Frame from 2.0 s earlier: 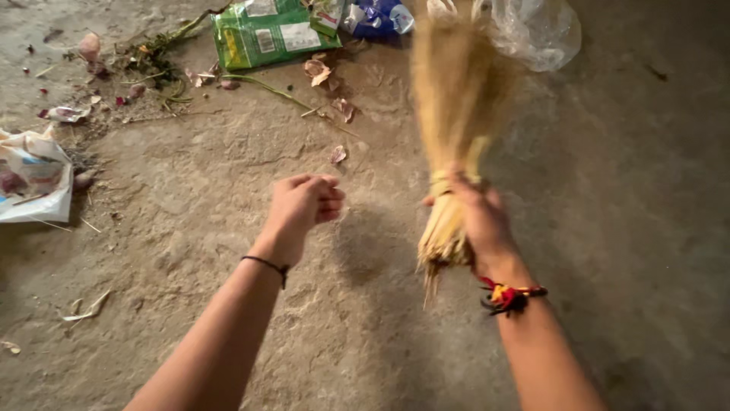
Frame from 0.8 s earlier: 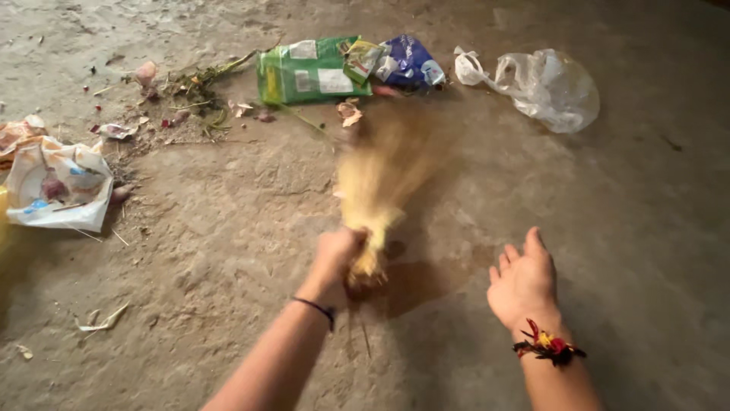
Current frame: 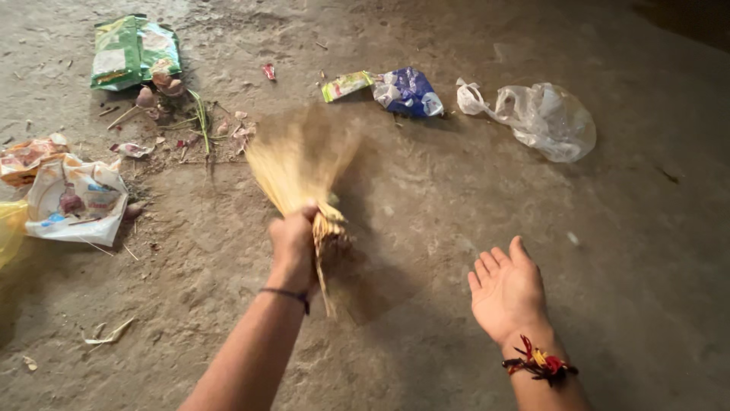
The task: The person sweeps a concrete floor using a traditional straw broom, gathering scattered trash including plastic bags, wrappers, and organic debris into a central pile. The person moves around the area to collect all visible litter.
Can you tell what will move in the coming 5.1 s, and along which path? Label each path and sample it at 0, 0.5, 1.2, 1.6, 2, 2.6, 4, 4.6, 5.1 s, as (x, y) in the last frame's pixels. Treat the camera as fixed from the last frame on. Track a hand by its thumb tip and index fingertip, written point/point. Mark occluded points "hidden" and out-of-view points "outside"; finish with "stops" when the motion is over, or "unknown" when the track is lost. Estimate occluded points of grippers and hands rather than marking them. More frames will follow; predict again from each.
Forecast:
straw hand broom: (306, 188) (382, 225) (447, 225) (342, 170) (366, 201) (406, 136) (324, 226) (338, 237) (329, 324)
blue and white packet: (407, 92) (407, 92) (407, 92) (384, 90) (367, 113) stops
small yellow-green sachet: (347, 86) (347, 86) (347, 86) (340, 64) (334, 83) stops
left hand: (310, 205)/(322, 213) (380, 236)/(387, 244) (440, 237)/(447, 242) (369, 177)/(345, 186) (365, 213)/(374, 228) (408, 203)/(384, 185) (311, 244)/(327, 244) (323, 253)/(323, 268) (284, 328)/(290, 309)
right hand: (520, 239)/(490, 252) (516, 238)/(485, 251) (610, 260)/(592, 266) (527, 221)/(511, 227) (488, 226)/(472, 228) (431, 228)/(417, 224) (416, 239)/(415, 233) (407, 256)/(417, 253) (460, 197)/(486, 201)

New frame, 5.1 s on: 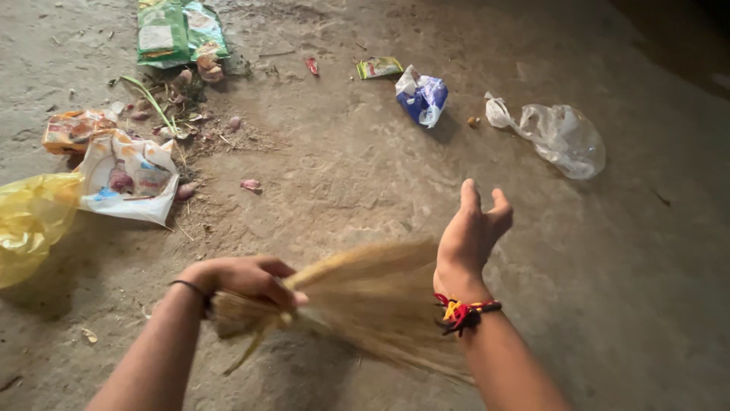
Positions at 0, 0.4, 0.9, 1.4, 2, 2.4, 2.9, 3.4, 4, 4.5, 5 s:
straw hand broom: (336, 299) (311, 188) (223, 166) (326, 150) (417, 203) (411, 149) (318, 163) (274, 249) (376, 196) (342, 155) (301, 167)
blue and white packet: (421, 97) (421, 97) (421, 97) (421, 97) (421, 97) (437, 48) (445, 71) stops
small white knotted bag: (497, 112) (497, 112) (497, 112) (497, 112) (497, 112) (497, 112) (497, 112) (497, 112) (497, 112) (497, 112) (324, 78)
left hand: (296, 299)/(297, 284) (298, 216)/(307, 212) (228, 195)/(223, 199) (299, 211)/(296, 213) (354, 185)/(360, 191) (275, 167)/(282, 165) (317, 176)/(319, 194) (237, 285)/(232, 290) (367, 217)/(368, 216) (351, 169)/(356, 173) (327, 174)/(311, 179)
right hand: (473, 184)/(493, 191) (444, 176)/(443, 179) (329, 182)/(328, 183) (301, 189)/(298, 188) (380, 213)/(372, 226) (385, 184)/(386, 189) (336, 187)/(322, 194) (387, 166)/(390, 181) (376, 180)/(369, 192) (401, 172)/(376, 182) (408, 170)/(378, 192)

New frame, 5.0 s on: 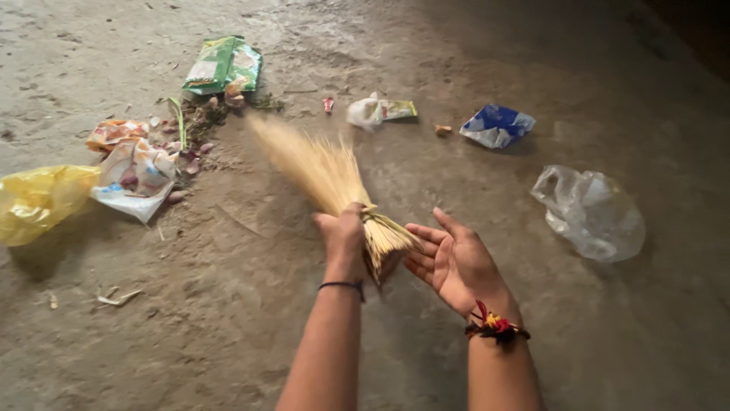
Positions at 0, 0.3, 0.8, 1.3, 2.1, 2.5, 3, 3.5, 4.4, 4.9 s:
straw hand broom: (336, 192) (524, 171) (516, 218) (592, 223) (569, 195) (415, 181) (453, 146) (495, 137) outside (551, 186)
clear plastic bag: (591, 213) (591, 213) (576, 165) (546, 90) (546, 90) (546, 90) (546, 90) (546, 90) (546, 90) (578, 80)
small white knotted bag: (366, 112) (353, 93) stops
left hand: (359, 202)/(344, 204) (458, 198)/(472, 203) (421, 213)/(425, 216) (408, 206)/(411, 208) (409, 191)/(412, 193) (393, 182)/(398, 182) (403, 153)/(408, 156) (435, 149)/(433, 157) (599, 248)/(596, 256) (529, 175)/(523, 178)
right hand: (437, 212)/(405, 229) (484, 224)/(472, 219) (509, 234)/(501, 239) (541, 220)/(537, 225) (528, 213)/(523, 217) (406, 211)/(400, 216) (414, 176)/(434, 183) (450, 156)/(468, 176) (724, 338)/(695, 344) (546, 214)/(536, 225)

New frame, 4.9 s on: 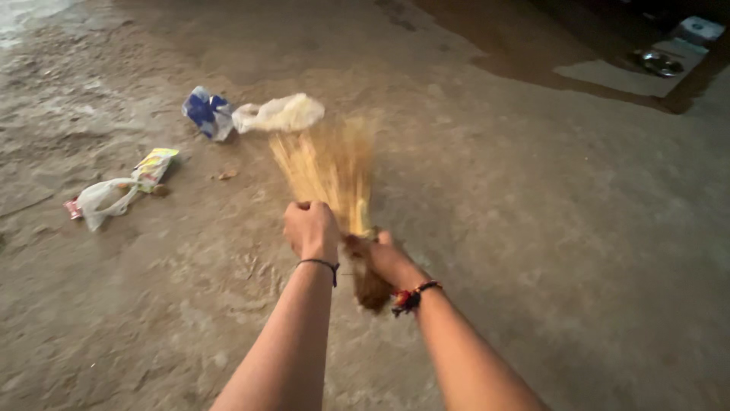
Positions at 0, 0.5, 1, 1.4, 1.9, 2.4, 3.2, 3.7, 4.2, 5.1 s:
straw hand broom: (342, 205) (489, 241) (378, 205) (495, 262) (327, 213) (451, 249) (476, 250) (342, 184) (320, 205) (381, 196)
left hand: (318, 206)/(318, 208) (332, 210)/(332, 211) (300, 209)/(299, 210) (305, 225)/(304, 225) (278, 233)/(278, 233) (282, 226)/(282, 229) (278, 210)/(288, 220) (226, 164)/(219, 165) (216, 194)/(218, 195) (164, 190)/(159, 195)
right hand: (351, 237)/(351, 247) (459, 249)/(447, 273) (370, 247)/(380, 255) (458, 258)/(441, 274) (324, 247)/(328, 253) (407, 252)/(397, 263) (434, 248)/(428, 259) (335, 197)/(332, 206) (308, 217)/(306, 232) (344, 208)/(330, 226)

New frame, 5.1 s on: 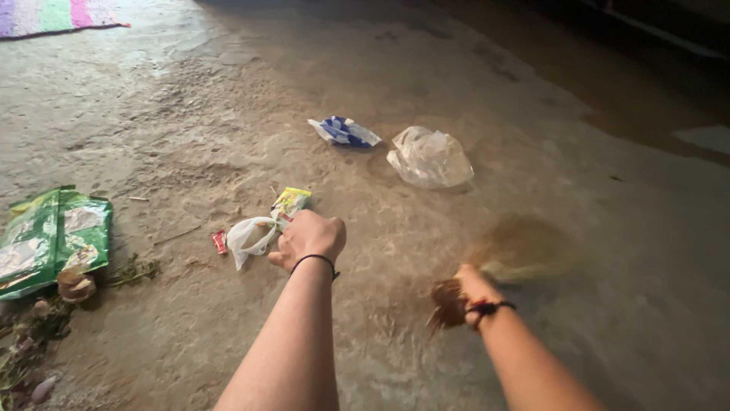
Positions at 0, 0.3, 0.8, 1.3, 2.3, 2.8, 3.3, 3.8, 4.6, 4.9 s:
straw hand broom: (502, 263) (369, 232) (499, 259) (351, 221) (326, 228) (350, 203) (403, 274) (250, 219) (334, 216) (346, 253)
small white knotted bag: (251, 239) (251, 239) (251, 239) (251, 239) (251, 239) (251, 239) (251, 239) (63, 136) (187, 179) (187, 179)
small yellow-green sachet: (290, 202) (290, 202) (290, 202) (290, 202) (290, 202) (290, 202) (290, 202) (132, 214) (128, 201) (128, 201)
left hand: (328, 226)/(316, 228) (344, 235)/(332, 238) (351, 238)/(339, 239) (365, 222)/(360, 239) (361, 281)/(340, 266) (370, 280)/(341, 262) (394, 297)/(401, 305) (279, 219)/(281, 229) (357, 226)/(359, 231) (334, 257)/(346, 257)
right hand: (458, 266)/(441, 281) (376, 254)/(375, 269) (444, 266)/(447, 271) (360, 285)/(359, 266) (369, 290)/(361, 260) (371, 285)/(360, 254) (410, 252)/(412, 250) (394, 241)/(389, 247) (410, 247)/(389, 255) (432, 265)/(410, 276)

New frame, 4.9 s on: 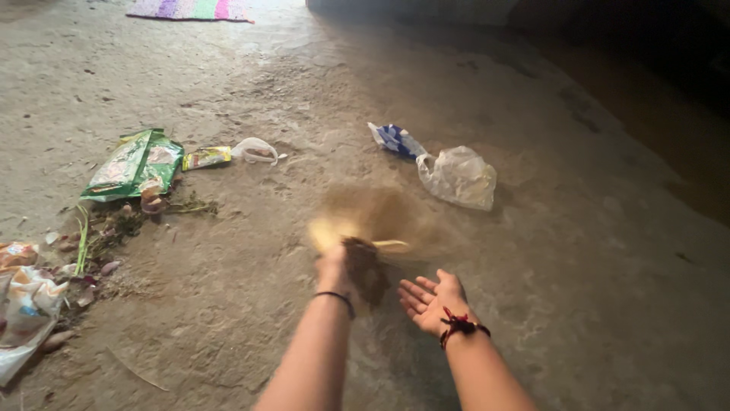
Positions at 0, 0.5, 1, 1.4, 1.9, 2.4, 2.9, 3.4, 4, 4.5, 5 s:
straw hand broom: (359, 234) (370, 171) (529, 201) (483, 242) (483, 188) (514, 161) (559, 159) (623, 177) outside (564, 217) (598, 271)
blue and white packet: (396, 140) (396, 140) (396, 140) (396, 140) (378, 129) (388, 117) stops
clear plastic bag: (459, 177) (459, 177) (459, 177) (459, 177) (417, 118) (439, 98) stops
left hand: (348, 235)/(359, 237) (378, 176)/(371, 186) (451, 215)/(435, 212) (459, 218)/(425, 209) (462, 199)/(421, 169) (495, 213)/(489, 209) (534, 211)/(532, 205) (604, 228)/(604, 225) (580, 213)/(584, 217) (576, 194)/(577, 196) (555, 200)/(558, 203)
right hand: (439, 270)/(417, 276) (423, 196)/(395, 213) (493, 244)/(487, 246) (464, 258)/(458, 270) (490, 226)/(496, 218) (513, 197)/(523, 198) (568, 200)/(586, 203) (628, 239)/(654, 241) (715, 366)/(717, 389) (551, 252)/(574, 256) (578, 284)/(581, 289)

